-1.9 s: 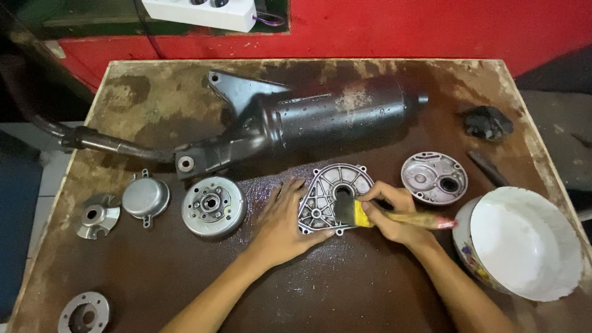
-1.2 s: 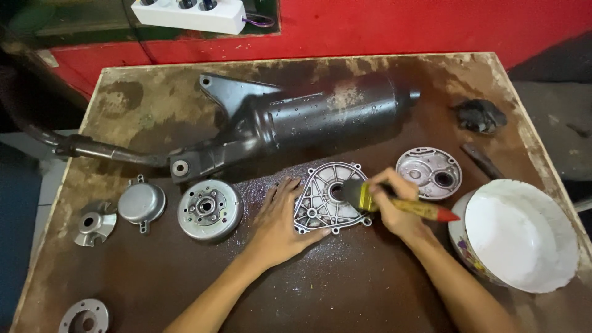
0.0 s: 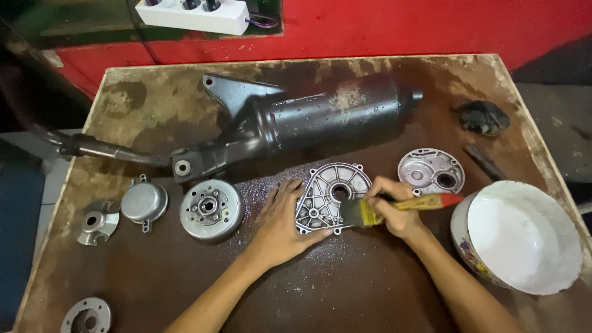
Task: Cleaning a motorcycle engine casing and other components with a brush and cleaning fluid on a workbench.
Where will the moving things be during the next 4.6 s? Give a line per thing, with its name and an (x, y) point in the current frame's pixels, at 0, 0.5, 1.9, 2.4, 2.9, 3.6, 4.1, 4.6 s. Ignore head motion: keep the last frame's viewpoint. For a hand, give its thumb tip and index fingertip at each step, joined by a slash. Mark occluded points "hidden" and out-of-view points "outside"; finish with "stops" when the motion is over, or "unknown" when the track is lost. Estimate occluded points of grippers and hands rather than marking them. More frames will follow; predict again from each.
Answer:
paintbrush with yellow, red-tipped handle: (400, 206) (398, 210) (388, 212) (383, 214) (381, 212) (381, 202) (378, 208) (372, 213)
right hand: (374, 199)/(373, 203) (371, 201)/(371, 202) (359, 202)/(358, 202) (354, 202)/(353, 204) (354, 198)/(354, 197) (355, 185)/(353, 182) (352, 191)/(350, 190) (342, 201)/(340, 195)

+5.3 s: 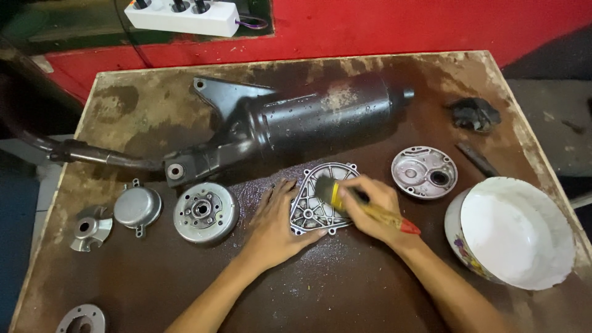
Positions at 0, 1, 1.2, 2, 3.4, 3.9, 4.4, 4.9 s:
paintbrush with yellow, red-tipped handle: (366, 207) (360, 205) (356, 214) (358, 208) (361, 200) (360, 202) (357, 212) (370, 208)
right hand: (344, 191)/(342, 186) (335, 194)/(333, 184) (328, 208)/(324, 197) (332, 201)/(329, 190) (337, 188)/(337, 177) (335, 190)/(334, 181) (329, 205)/(327, 192) (341, 194)/(342, 191)

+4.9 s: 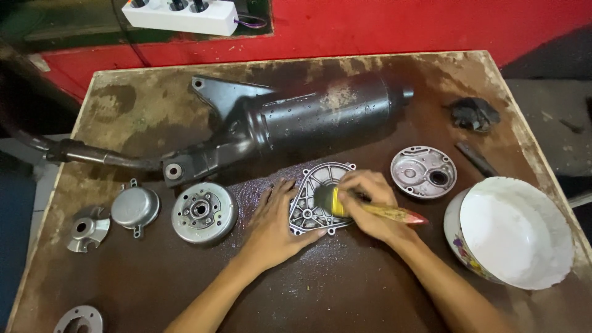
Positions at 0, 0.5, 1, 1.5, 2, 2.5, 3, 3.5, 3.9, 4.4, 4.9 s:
right hand: (340, 194)/(342, 191) (347, 190)/(348, 191) (348, 190)/(348, 191) (351, 194)/(352, 192) (354, 187)/(352, 189) (344, 190)/(346, 192) (339, 200)/(341, 197) (341, 199)/(341, 195) (343, 188)/(344, 185) (345, 183)/(346, 179) (345, 188)/(343, 186)

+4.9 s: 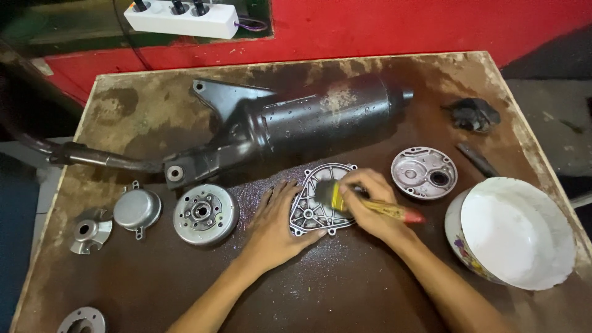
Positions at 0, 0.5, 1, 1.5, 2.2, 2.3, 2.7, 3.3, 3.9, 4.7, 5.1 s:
paintbrush with yellow, red-tipped handle: (368, 204) (360, 212) (360, 207) (361, 199) (354, 217) (361, 202) (362, 198) (361, 199) (361, 200) (361, 203) (368, 214)
right hand: (344, 189)/(342, 187) (333, 201)/(332, 191) (333, 195)/(332, 187) (338, 183)/(340, 174) (325, 210)/(323, 199) (336, 188)/(336, 182) (337, 182)/(339, 176) (336, 183)/(338, 175) (337, 184)/(341, 172) (340, 186)/(339, 178) (340, 200)/(339, 199)

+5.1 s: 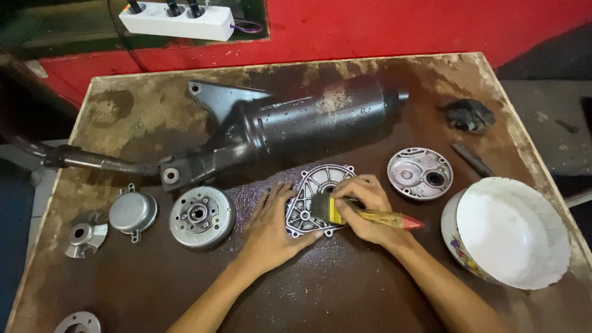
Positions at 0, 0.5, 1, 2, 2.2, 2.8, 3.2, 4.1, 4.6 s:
paintbrush with yellow, red-tipped handle: (365, 215) (378, 213) (391, 203) (393, 194) (391, 189) (366, 197) (368, 198) (398, 223) (389, 212)
left hand: (322, 238)/(289, 190) (323, 238)/(289, 190) (323, 238)/(290, 190) (323, 237)/(291, 189) (323, 239)/(289, 189) (323, 238)/(290, 189) (323, 236)/(290, 187) (324, 239)/(290, 189) (312, 236)/(274, 189)
right hand: (337, 202)/(336, 200) (349, 204)/(348, 207) (367, 193)/(362, 197) (377, 183)/(371, 183) (375, 173)/(365, 176) (345, 183)/(345, 179) (345, 183)/(345, 181) (376, 203)/(375, 203) (361, 199)/(362, 197)

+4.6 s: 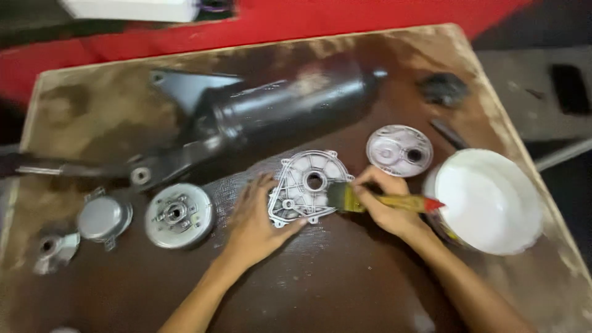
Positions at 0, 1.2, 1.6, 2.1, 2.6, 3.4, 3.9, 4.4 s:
paintbrush with yellow, red-tipped handle: (383, 200) (332, 174) (321, 168) (329, 181) (329, 186) (335, 184) (338, 181) (338, 180)
left hand: (308, 224)/(270, 178) (300, 211)/(252, 160) (300, 215)/(258, 161) (300, 223)/(263, 167) stops
right hand: (357, 187)/(357, 186) (302, 172)/(303, 168) (299, 156)/(302, 154) (307, 167)/(308, 167) (308, 173)/(308, 171) (309, 174)/(311, 174) (310, 171)/(315, 172) (311, 170)/(313, 170)

